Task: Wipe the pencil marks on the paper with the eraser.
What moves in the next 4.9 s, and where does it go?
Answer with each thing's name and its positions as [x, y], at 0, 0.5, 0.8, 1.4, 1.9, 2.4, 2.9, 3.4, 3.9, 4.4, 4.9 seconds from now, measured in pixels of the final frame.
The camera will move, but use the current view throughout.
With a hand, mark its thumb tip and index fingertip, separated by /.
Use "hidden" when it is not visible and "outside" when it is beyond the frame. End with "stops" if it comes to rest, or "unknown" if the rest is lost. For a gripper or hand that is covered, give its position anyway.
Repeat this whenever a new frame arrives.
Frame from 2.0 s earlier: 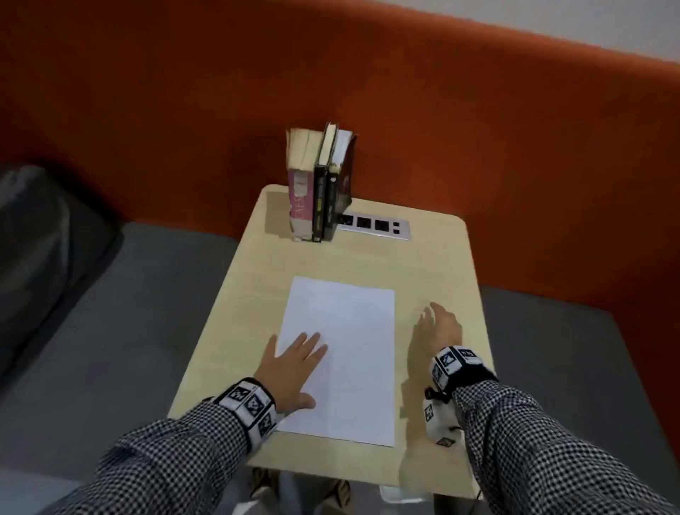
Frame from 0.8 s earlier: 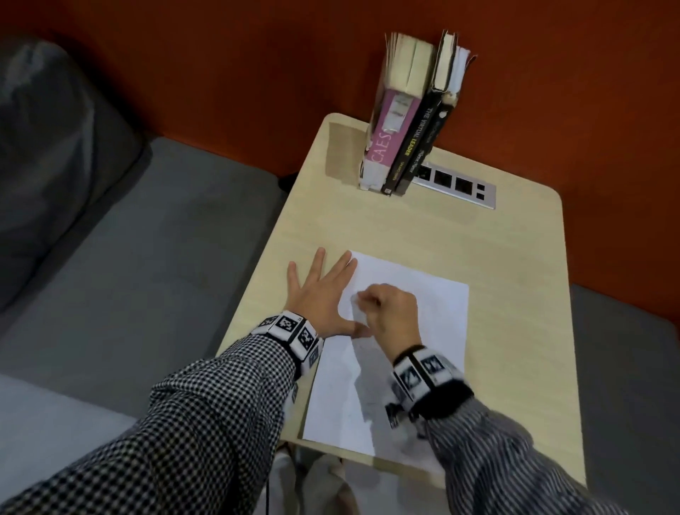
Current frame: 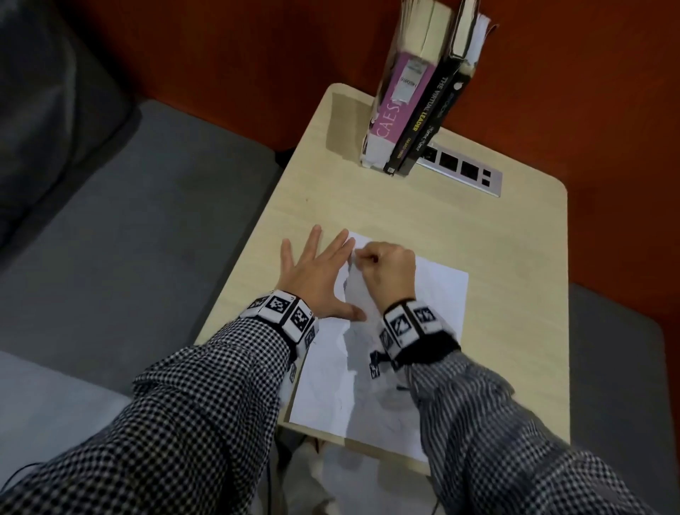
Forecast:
small white eraser: [356, 256] [357, 266] [358, 271] [363, 280] [366, 249] [365, 254] [356, 289] [359, 278] [367, 272] [367, 267] [358, 300]
left hand: [367, 314]/[352, 235] [369, 314]/[352, 235] [367, 316]/[353, 236] [368, 312]/[351, 234] [368, 313]/[351, 234] [372, 310]/[361, 236] [369, 320]/[358, 242] [370, 320]/[359, 242] [370, 318]/[361, 241] [382, 320]/[363, 243] [368, 309]/[362, 240]
right hand: [360, 257]/[357, 264] [359, 266]/[358, 270] [360, 274]/[360, 279] [365, 279]/[370, 292] [373, 252]/[366, 255] [372, 255]/[363, 259] [363, 290]/[365, 299] [368, 282]/[362, 287] [377, 273]/[368, 274] [378, 270]/[369, 272] [366, 311]/[358, 309]

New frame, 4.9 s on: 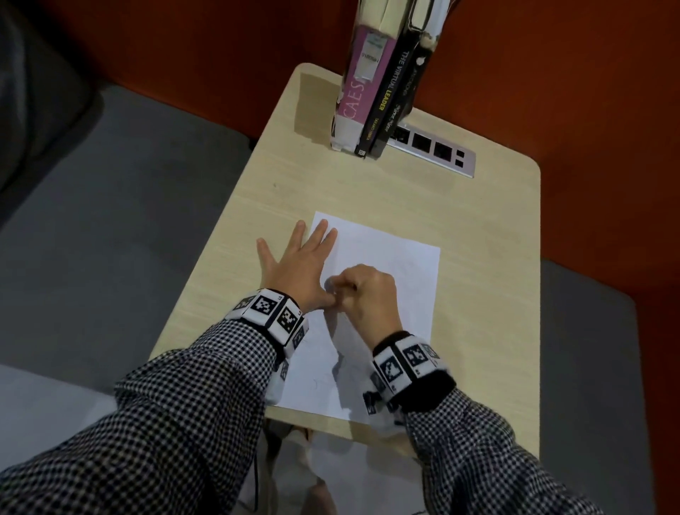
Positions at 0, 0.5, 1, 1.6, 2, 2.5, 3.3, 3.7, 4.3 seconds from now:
small white eraser: [329, 286] [345, 251] [349, 277] [350, 236] [345, 239] [339, 231] [343, 254] [350, 277] [352, 263]
left hand: [341, 294]/[333, 225] [354, 305]/[333, 227] [354, 305]/[333, 227] [355, 305]/[332, 226] [353, 303]/[332, 225] [365, 294]/[331, 222] [365, 291]/[329, 221] [364, 290]/[329, 222] [371, 295]/[342, 221]
right hand: [338, 296]/[330, 294] [350, 253]/[344, 252] [354, 278]/[353, 285] [355, 237]/[348, 238] [353, 241]/[346, 242] [346, 232]/[339, 235] [349, 254]/[348, 259] [355, 281]/[353, 285] [361, 267]/[353, 267]

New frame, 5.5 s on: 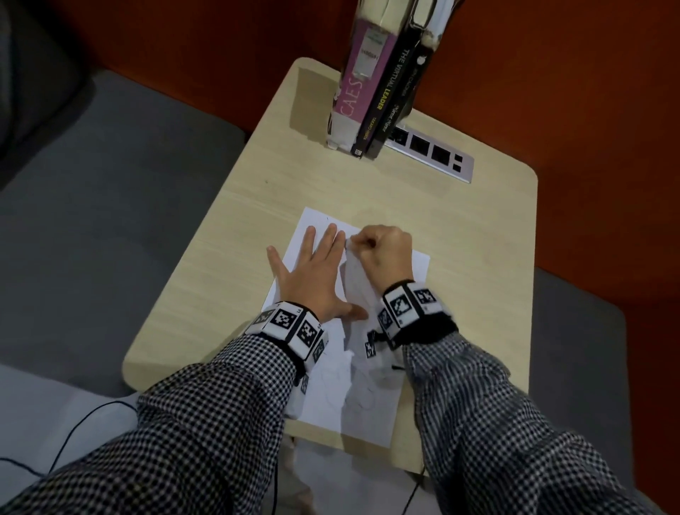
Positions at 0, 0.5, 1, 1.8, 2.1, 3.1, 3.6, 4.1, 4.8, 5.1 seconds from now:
small white eraser: [350, 243] [350, 263] [353, 250] [356, 247] [357, 247] [362, 280] [358, 260] [364, 288] [373, 287] [370, 272]
left hand: [370, 310]/[340, 228] [370, 315]/[338, 228] [372, 315]/[338, 228] [370, 314]/[336, 227] [381, 313]/[349, 231] [380, 316]/[348, 233] [381, 316]/[347, 232] [381, 312]/[347, 229] [387, 329]/[361, 240] [388, 330]/[360, 240]
right hand: [356, 244]/[353, 248] [353, 264]/[354, 269] [357, 252]/[354, 255] [362, 249]/[356, 251] [363, 250]/[359, 255] [366, 283]/[364, 284] [365, 262]/[360, 263] [370, 292]/[368, 291] [377, 289]/[377, 295] [373, 272]/[371, 273]

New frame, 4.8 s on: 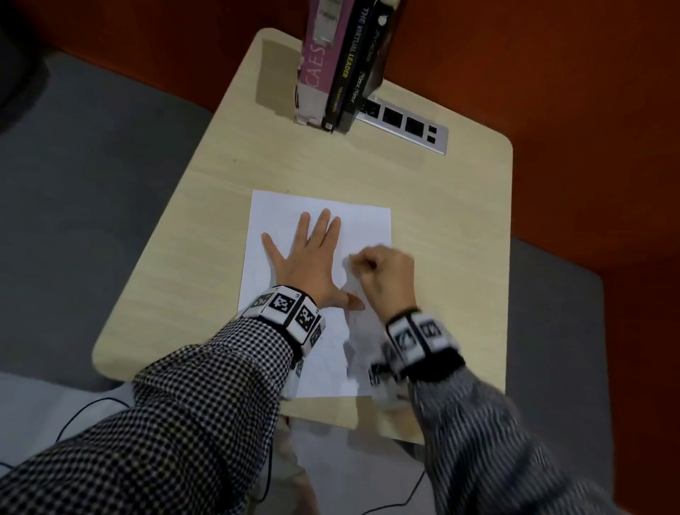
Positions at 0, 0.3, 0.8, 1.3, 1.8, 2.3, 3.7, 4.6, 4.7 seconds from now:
small white eraser: [350, 262] [346, 248] [337, 281] [341, 232] [335, 228] [338, 228] [345, 236] [348, 266] [351, 237]
left hand: [365, 303]/[336, 217] [367, 304]/[335, 216] [351, 294]/[335, 216] [364, 304]/[330, 215] [360, 285]/[322, 209] [361, 283]/[322, 206] [369, 291]/[338, 209] [365, 289]/[337, 209] [370, 293]/[338, 209]
right hand: [353, 264]/[354, 270] [349, 247]/[348, 249] [346, 288]/[340, 287] [347, 237]/[343, 236] [341, 230]/[337, 230] [344, 230]/[342, 233] [351, 237]/[350, 241] [351, 265]/[352, 270] [356, 239]/[352, 238]

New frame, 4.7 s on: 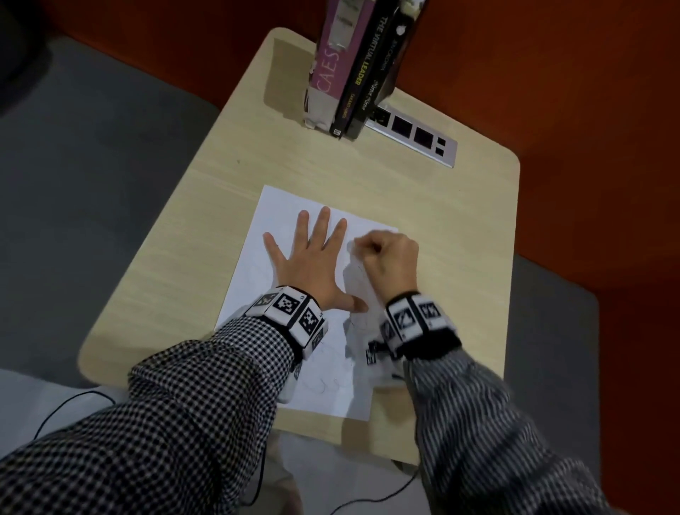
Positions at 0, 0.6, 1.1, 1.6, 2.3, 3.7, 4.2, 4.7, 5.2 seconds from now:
small white eraser: [354, 246] [356, 260] [360, 234] [354, 286] [358, 287] [365, 263] [371, 237] [372, 275] [377, 252]
left hand: [370, 306]/[341, 217] [374, 308]/[352, 221] [376, 308]/[350, 218] [366, 304]/[350, 218] [371, 304]/[349, 217] [378, 313]/[364, 223] stops
right hand: [359, 249]/[355, 248] [365, 266]/[364, 269] [371, 239]/[365, 239] [359, 294]/[358, 299] [363, 293]/[361, 293] [373, 264]/[369, 265] [380, 239]/[375, 240] [377, 278]/[375, 280] [383, 258]/[379, 254]

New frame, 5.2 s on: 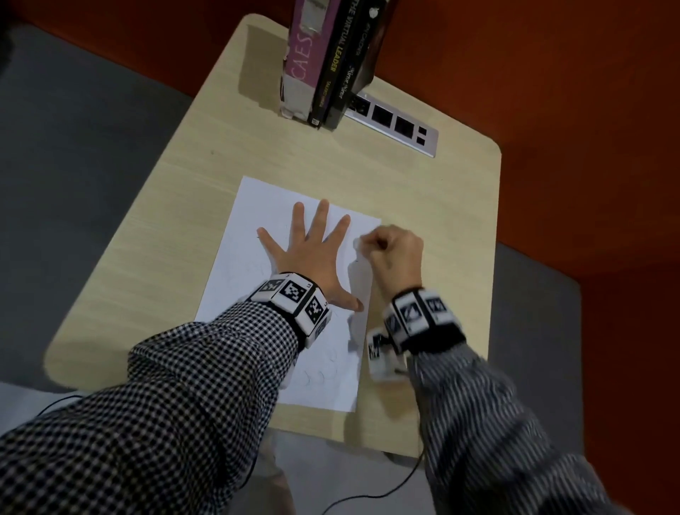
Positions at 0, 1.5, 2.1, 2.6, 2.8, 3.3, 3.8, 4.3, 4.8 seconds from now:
small white eraser: [359, 243] [335, 310] [331, 275] [324, 286] [323, 317] [321, 326] [319, 283] [306, 325] [308, 295]
left hand: [363, 308]/[345, 215] [334, 339]/[324, 238] [334, 339]/[326, 238] [328, 352]/[318, 250] [327, 359]/[317, 253] [326, 360]/[317, 253] [325, 363]/[318, 254] [311, 346]/[313, 250] [320, 357]/[318, 252]
right hand: [365, 249]/[361, 246] [347, 319]/[348, 325] [342, 285]/[338, 285] [335, 286]/[329, 289] [331, 315]/[335, 330] [327, 328]/[328, 336] [327, 284]/[326, 290] [312, 329]/[316, 341] [316, 300]/[312, 301]

